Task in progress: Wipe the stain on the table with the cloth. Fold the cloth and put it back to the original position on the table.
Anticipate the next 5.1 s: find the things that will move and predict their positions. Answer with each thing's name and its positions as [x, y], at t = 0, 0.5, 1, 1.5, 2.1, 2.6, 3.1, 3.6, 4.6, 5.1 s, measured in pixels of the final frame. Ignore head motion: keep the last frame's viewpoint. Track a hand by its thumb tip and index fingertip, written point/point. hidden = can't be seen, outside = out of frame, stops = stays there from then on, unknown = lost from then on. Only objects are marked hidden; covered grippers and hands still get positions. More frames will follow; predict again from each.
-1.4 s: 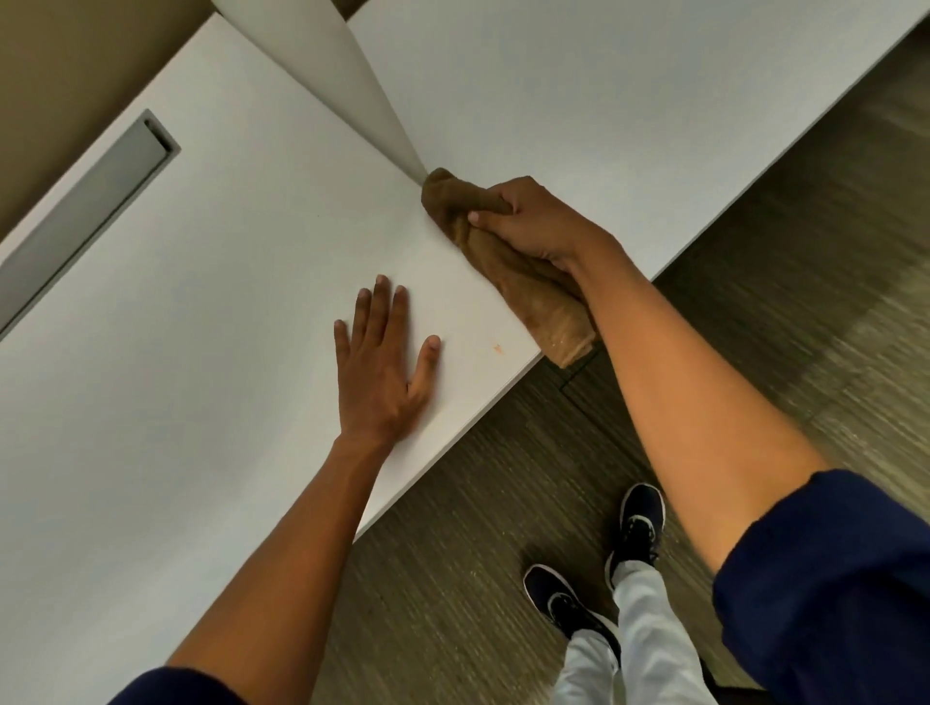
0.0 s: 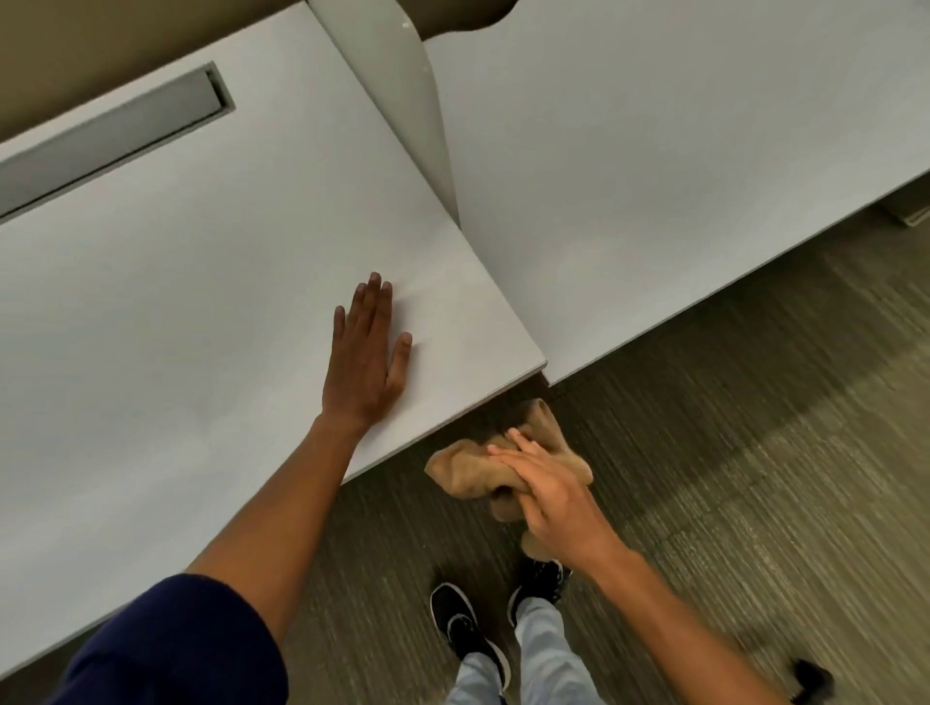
brown cloth: [511, 471] [567, 324] [506, 326] [498, 340] [375, 331] [401, 247] [333, 297] [329, 380] [334, 437] [323, 418]
left hand: [404, 336]/[383, 287] [378, 343]/[352, 294] [339, 392]/[304, 349] [298, 376]/[273, 334] [211, 333]/[194, 304] [212, 332]/[195, 301] [204, 333]/[199, 303] [201, 367]/[193, 330] [236, 446]/[231, 455] [191, 391]/[183, 399]
right hand: [515, 482]/[492, 452] [579, 296]/[570, 279] [506, 313]/[488, 285] [468, 368]/[469, 322] [346, 367]/[298, 345] [362, 205]/[367, 188] [275, 285]/[271, 265] [259, 387]/[248, 364] [265, 397]/[254, 332] [291, 334]/[295, 319]

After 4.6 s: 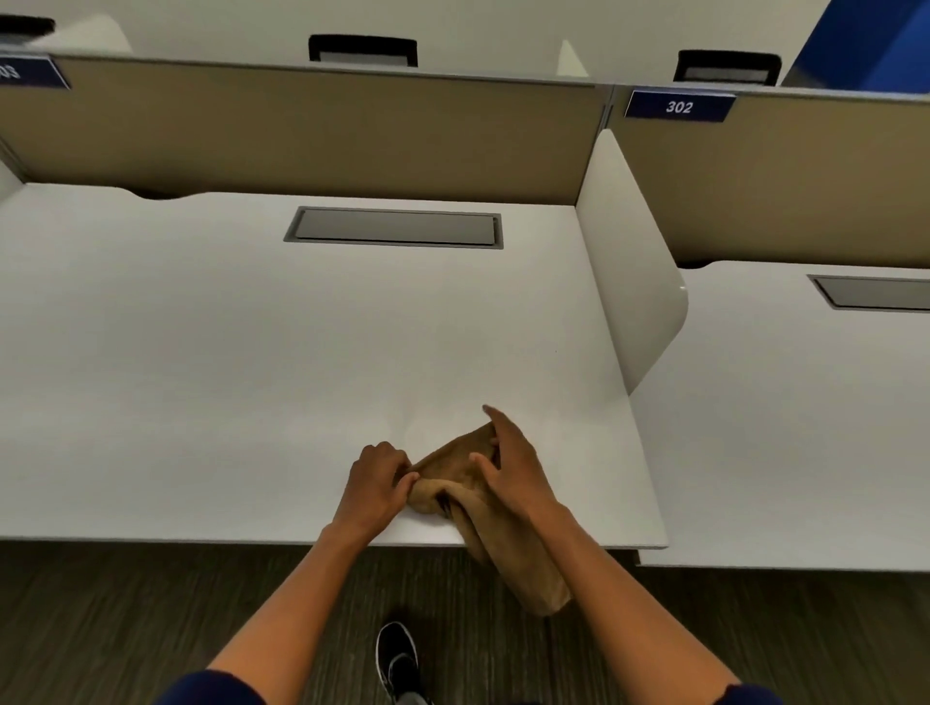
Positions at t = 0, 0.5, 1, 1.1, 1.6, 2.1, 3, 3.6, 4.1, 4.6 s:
brown cloth: [491, 509] [495, 491] [488, 369] [487, 329] [489, 269] [473, 395] [473, 379] [475, 372] [550, 295] [572, 299]
left hand: [417, 473]/[409, 477] [420, 421]/[415, 424] [434, 305]/[444, 279] [434, 263]/[442, 240] [430, 289]/[442, 271] [427, 444]/[441, 430] [431, 353]/[414, 331] [444, 370]/[423, 360] [528, 268]/[521, 259] [580, 265]/[574, 247]
right hand: [467, 454]/[482, 407] [501, 421]/[506, 412] [539, 313]/[544, 299] [545, 273]/[549, 259] [544, 289]/[543, 275] [539, 438]/[530, 431] [510, 347]/[511, 328] [500, 361]/[522, 360] [562, 309]/[576, 316] [577, 325]/[573, 343]

